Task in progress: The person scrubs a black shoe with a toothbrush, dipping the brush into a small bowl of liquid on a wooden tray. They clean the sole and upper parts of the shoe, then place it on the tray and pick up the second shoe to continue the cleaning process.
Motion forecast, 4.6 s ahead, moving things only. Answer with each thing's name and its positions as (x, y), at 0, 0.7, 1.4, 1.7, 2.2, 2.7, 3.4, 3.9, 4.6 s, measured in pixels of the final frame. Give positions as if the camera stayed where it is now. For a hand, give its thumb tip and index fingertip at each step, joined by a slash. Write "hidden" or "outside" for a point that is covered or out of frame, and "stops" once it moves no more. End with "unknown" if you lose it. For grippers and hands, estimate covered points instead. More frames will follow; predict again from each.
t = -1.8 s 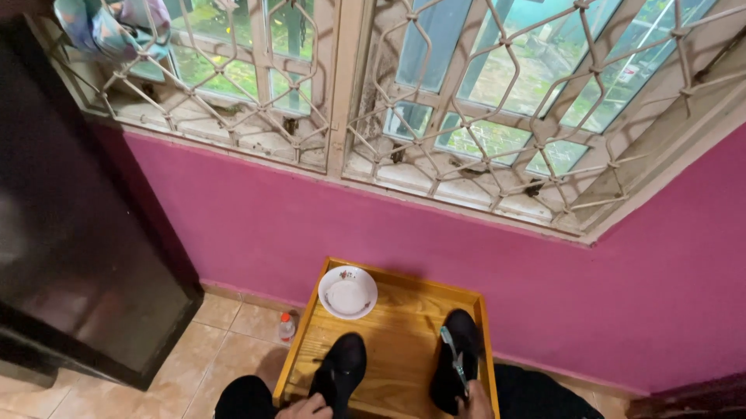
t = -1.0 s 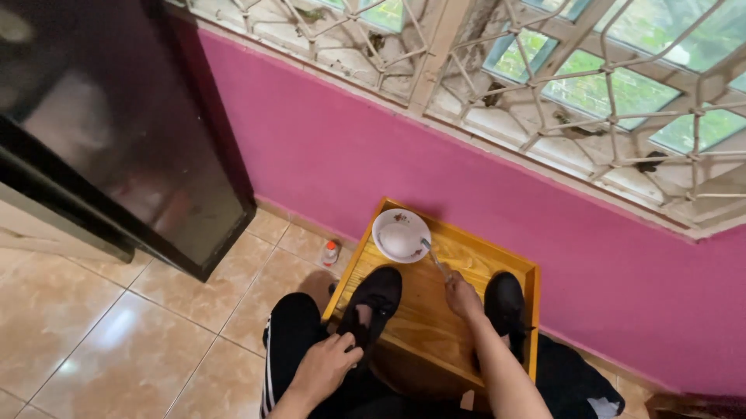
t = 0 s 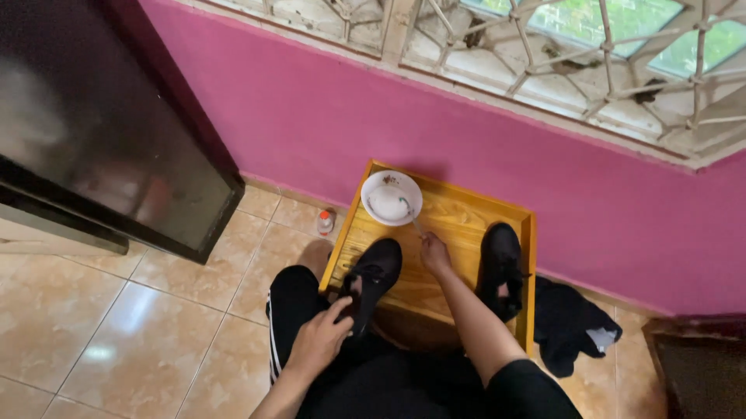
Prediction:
black sneaker: (369, 283) (396, 282) (406, 278) (407, 275) (409, 277) (412, 277) (410, 273) (415, 273) (418, 279)
teal and white toothbrush: (415, 221) (425, 284) (400, 306) (392, 317) (411, 306) (444, 284) (408, 310) (441, 291) (402, 308)
left hand: (346, 329)/(348, 325) (363, 300)/(361, 285) (364, 263)/(365, 258) (358, 264)/(370, 269) (347, 258)/(370, 266) (376, 265)/(373, 271) (372, 265)/(373, 264) (380, 264)/(377, 260) (381, 269)/(376, 263)
right hand: (425, 238)/(421, 236) (434, 322)/(431, 295) (411, 336)/(402, 326) (410, 346)/(401, 328) (422, 334)/(415, 314) (447, 320)/(444, 295) (424, 335)/(415, 313) (448, 323)/(443, 299) (420, 341)/(412, 316)

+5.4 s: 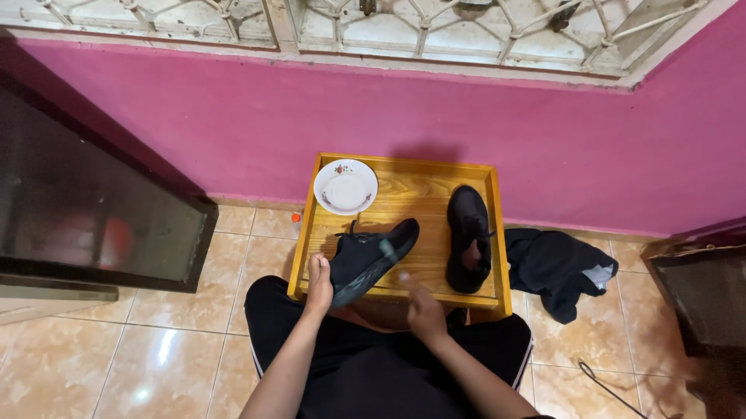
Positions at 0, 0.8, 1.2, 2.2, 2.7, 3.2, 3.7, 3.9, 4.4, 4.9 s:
black sneaker: (372, 258) (367, 260) (369, 260) (369, 263) (371, 262) (368, 262) (355, 267) (348, 271) stops
teal and white toothbrush: (400, 271) (404, 263) (384, 282) (383, 289) (372, 295) (399, 265) (385, 195) (372, 194) (373, 192) (355, 190)
left hand: (322, 259)/(327, 258) (319, 255)/(325, 251) (320, 256)/(318, 250) (318, 264)/(330, 266) (318, 264)/(330, 268) (317, 263)/(329, 268) (306, 269)/(315, 268) (304, 275)/(314, 277) (314, 282)/(316, 283) (316, 277)/(317, 282)
right hand: (412, 300)/(407, 291) (399, 295)/(393, 293) (396, 303)/(389, 295) (400, 307)/(396, 312) (389, 313)/(382, 302) (410, 291)/(406, 285) (394, 210)/(393, 209) (376, 199)/(385, 200) (386, 204)/(387, 206) (368, 203)/(368, 198)

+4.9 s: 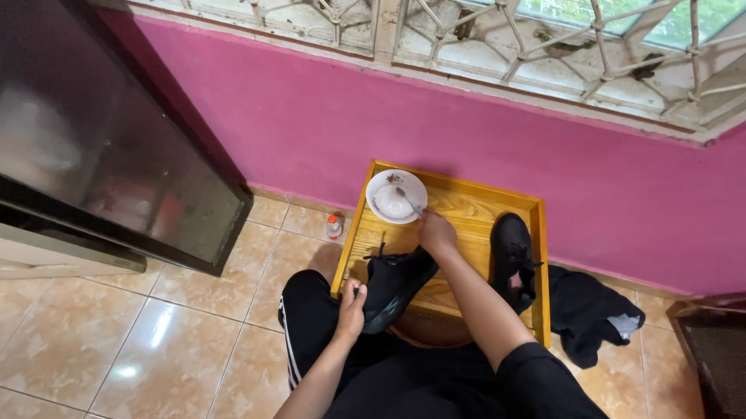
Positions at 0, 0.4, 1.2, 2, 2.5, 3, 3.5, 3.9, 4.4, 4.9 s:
black sneaker: (395, 285) (398, 282) (399, 274) (403, 277) (398, 275) (395, 268) (395, 273) (398, 271) (400, 270) (410, 269)
teal and white toothbrush: (411, 204) (424, 204) (393, 301) (401, 311) (438, 289) (403, 314) (418, 302) (401, 320) (416, 321) (426, 316)
left hand: (363, 282)/(362, 287) (363, 282)/(364, 284) (354, 268)/(361, 274) (359, 269)/(366, 275) (354, 267)/(360, 276) (349, 256)/(355, 260) (349, 260)/(355, 267) (351, 260)/(357, 268) (360, 257)/(364, 256) (376, 257)/(382, 263)
right hand: (423, 219)/(421, 214) (435, 221)/(434, 212) (414, 328)/(405, 307) (422, 335)/(417, 338) (451, 319)/(443, 300) (425, 348)/(411, 328) (431, 335)/(423, 314) (425, 350)/(412, 337) (437, 350)/(426, 332) (447, 346)/(441, 349)

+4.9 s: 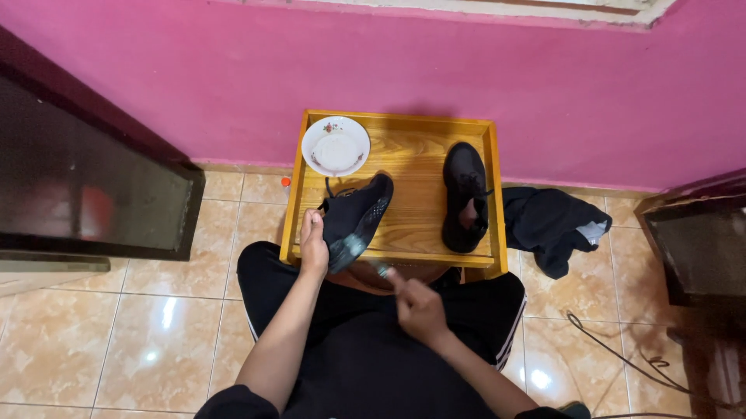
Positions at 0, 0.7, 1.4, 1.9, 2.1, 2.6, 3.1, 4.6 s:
black sneaker: (354, 220) (350, 220) (339, 223) (340, 227) (335, 228) (324, 234) stops
teal and white toothbrush: (375, 264) (360, 274) (372, 239) (386, 225) (394, 217) (388, 210) (400, 208) (397, 205)
left hand: (315, 215)/(325, 220) (309, 213)/(317, 219) (289, 217)/(296, 224) (310, 220)/(300, 228) (307, 226)/(295, 233) (292, 232)/(282, 239) (293, 236)/(282, 244) (297, 238)/(285, 246)
right hand: (399, 289)/(394, 293) (388, 303)/(373, 280) (396, 261)/(382, 253) (405, 248)/(399, 245) (414, 245)/(402, 224) (408, 239)/(396, 224) (416, 234)/(403, 215) (414, 237)/(407, 225)

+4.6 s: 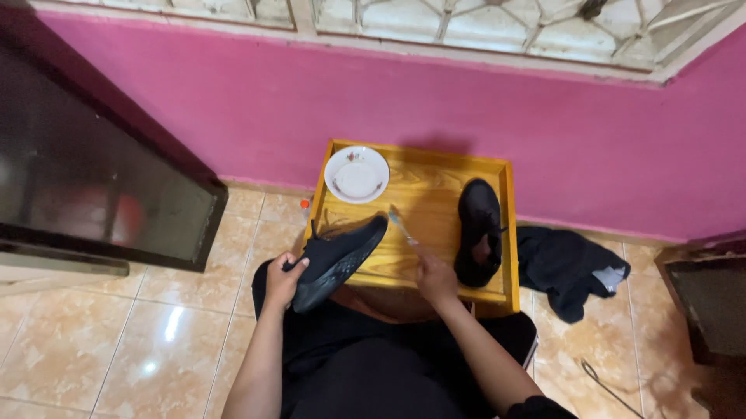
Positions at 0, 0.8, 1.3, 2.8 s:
black sneaker: (337, 260) (350, 247) (361, 250) (379, 254)
teal and white toothbrush: (406, 234) (369, 277) (391, 281) (409, 290)
left hand: (306, 259)/(294, 265) (326, 235)/(318, 242) (356, 234)/(347, 238) (385, 231)/(380, 234)
right hand: (420, 267)/(415, 254) (389, 308)/(372, 288) (417, 311)/(403, 288) (429, 329)/(424, 302)

